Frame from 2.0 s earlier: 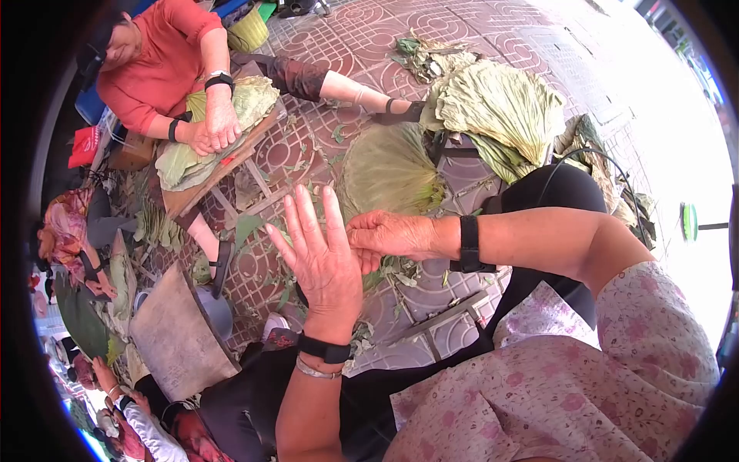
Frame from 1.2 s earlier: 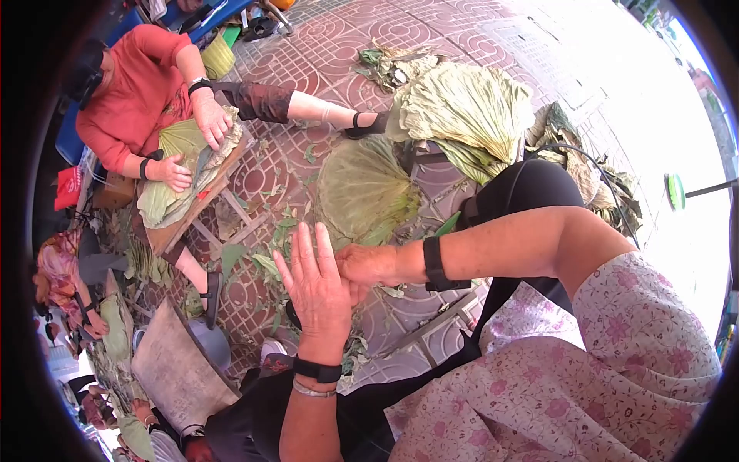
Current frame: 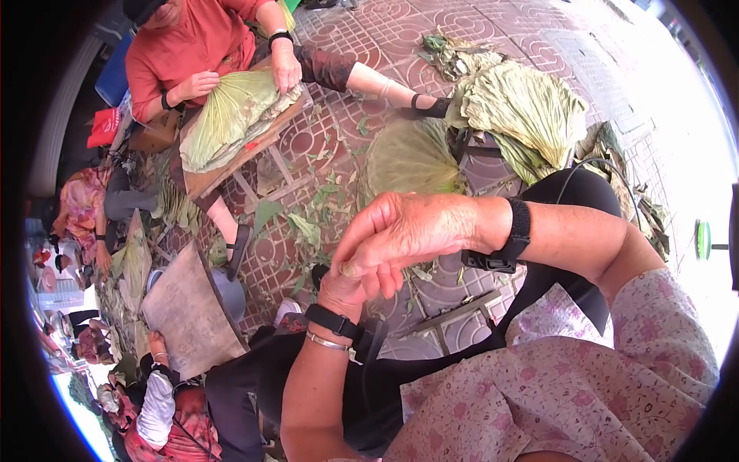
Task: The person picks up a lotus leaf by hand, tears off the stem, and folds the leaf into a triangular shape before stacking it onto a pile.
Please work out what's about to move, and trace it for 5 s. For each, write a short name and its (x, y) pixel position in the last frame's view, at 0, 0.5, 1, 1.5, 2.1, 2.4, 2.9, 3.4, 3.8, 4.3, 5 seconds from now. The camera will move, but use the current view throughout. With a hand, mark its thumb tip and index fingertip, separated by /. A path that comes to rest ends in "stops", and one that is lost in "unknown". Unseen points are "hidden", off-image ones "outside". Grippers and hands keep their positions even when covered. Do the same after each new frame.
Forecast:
left hand: (355, 263)/(394, 225) (364, 261)/(412, 229) (367, 261)/(418, 234) (367, 258)/(420, 234) (366, 216)/(343, 191) (360, 221)/(334, 198) (364, 223)/(329, 197) (364, 224)/(329, 191) (366, 220)/(334, 194) (367, 219)/(341, 195) (371, 218)/(354, 198)
right hand: (352, 269)/(341, 272) (358, 284)/(347, 288) (360, 281)/(349, 288) (360, 281)/(352, 284) (382, 217)/(376, 208) (371, 215)/(375, 208) (374, 218)/(378, 211) stops

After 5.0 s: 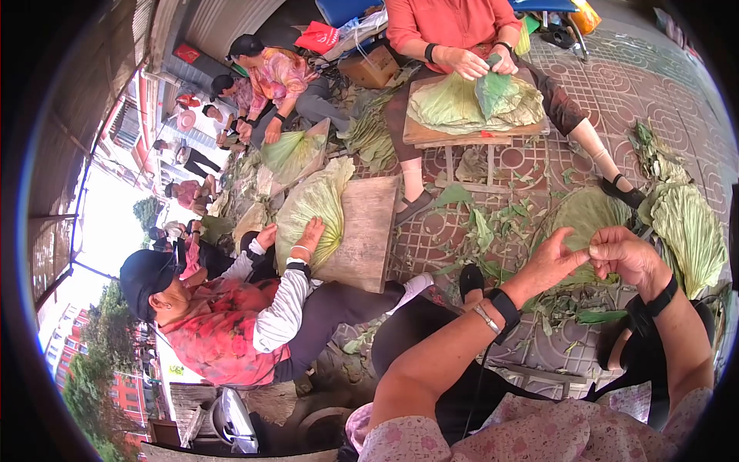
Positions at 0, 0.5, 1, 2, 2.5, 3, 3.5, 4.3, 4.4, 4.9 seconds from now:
left hand: (586, 252)/(572, 231) (588, 251)/(580, 239) (585, 250)/(578, 240) (585, 255)/(580, 244) (588, 255)/(583, 246) (589, 256)/(585, 250) (584, 254)/(576, 244) (585, 255)/(579, 246) (587, 255)/(582, 246) (587, 255)/(585, 249)

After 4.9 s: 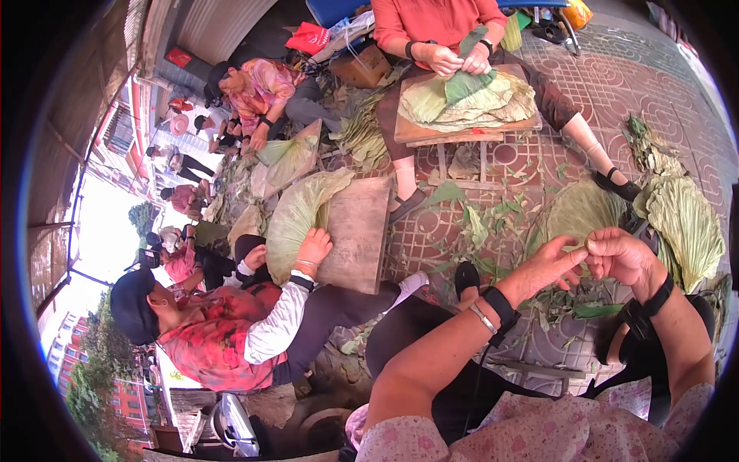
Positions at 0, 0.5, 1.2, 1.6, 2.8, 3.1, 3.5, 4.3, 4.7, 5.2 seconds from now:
left hand: (582, 249)/(579, 244) (575, 257)/(566, 239) (585, 247)/(585, 249) (580, 247)/(569, 224) (591, 262)/(595, 239) (590, 274)/(591, 257) (584, 280)/(590, 272) (585, 246)/(581, 226) (579, 250)/(574, 224) (580, 258)/(575, 225)
right hand: (593, 242)/(592, 252) (580, 256)/(586, 258) (592, 242)/(588, 252) (602, 229)/(595, 238) (594, 260)/(585, 261) (588, 276)/(578, 273) (586, 285)/(580, 285) (598, 261)/(593, 260) (591, 259)/(591, 256) (588, 260)/(589, 262)

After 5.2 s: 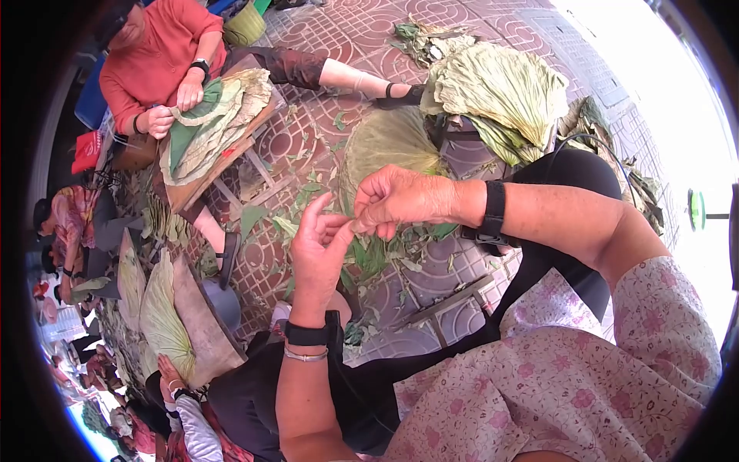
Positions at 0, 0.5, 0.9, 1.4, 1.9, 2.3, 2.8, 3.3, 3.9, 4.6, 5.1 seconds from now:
left hand: (355, 224)/(331, 194) (351, 219)/(341, 196) (346, 218)/(339, 195) (355, 222)/(346, 202) (341, 222)/(362, 198) (347, 247)/(384, 217) (349, 254)/(386, 235) (357, 250)/(403, 245) (356, 259)/(389, 246) (352, 267)/(374, 224) (351, 266)/(378, 244)
right hand: (357, 227)/(364, 225) (350, 218)/(358, 228) (351, 217)/(353, 222) (354, 225)/(364, 226) (348, 221)/(353, 231) (348, 262)/(347, 268) (342, 281)/(342, 283) (343, 290)/(348, 286) (341, 284)/(341, 284) (357, 269)/(341, 274) (356, 270)/(343, 273)

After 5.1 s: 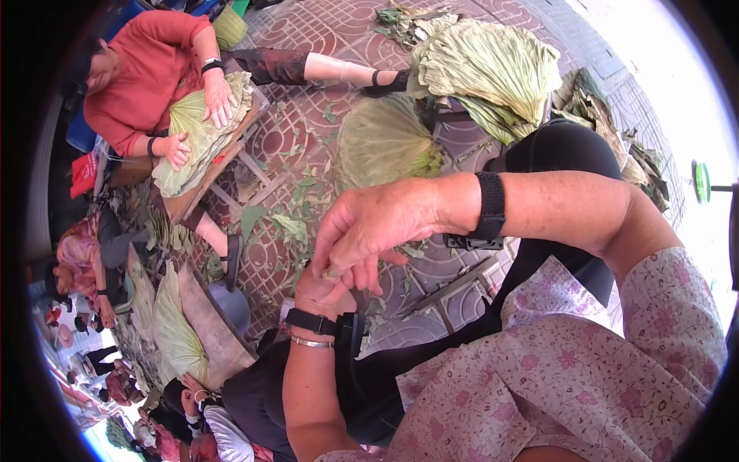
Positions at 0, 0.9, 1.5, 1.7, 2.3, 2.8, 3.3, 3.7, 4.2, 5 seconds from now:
left hand: (337, 265)/(365, 239) (332, 266)/(360, 225) (345, 246)/(354, 203) (342, 241)/(349, 204) (305, 214)/(309, 209) (315, 216)/(317, 213) (331, 215)/(332, 214) (326, 214)/(327, 207) (319, 213)/(335, 205) (300, 249)/(338, 213)
right hand: (338, 272)/(329, 274) (336, 270)/(327, 275) (347, 248)/(332, 257) (341, 247)/(330, 252) (330, 206)/(325, 207) (327, 219)/(329, 214) (330, 218)/(340, 213) (323, 218)/(335, 217) (316, 212)/(325, 221) (310, 265)/(308, 262)

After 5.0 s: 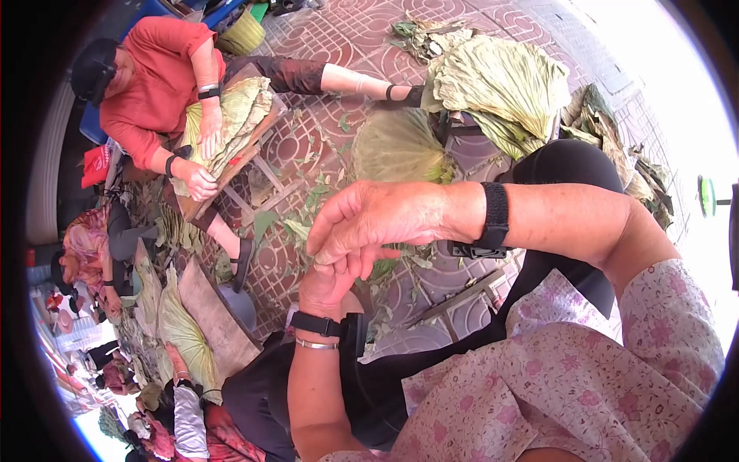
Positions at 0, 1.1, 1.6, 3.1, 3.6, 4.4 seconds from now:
left hand: (317, 251)/(354, 219) (335, 262)/(364, 231) (328, 269)/(367, 242) (346, 221)/(349, 217) (350, 226)/(337, 214) (344, 232)/(326, 212)
right hand: (329, 264)/(327, 261) (325, 282)/(320, 283) (331, 280)/(322, 285) (347, 225)/(352, 215) (353, 229)/(358, 222) (340, 230)/(351, 229)

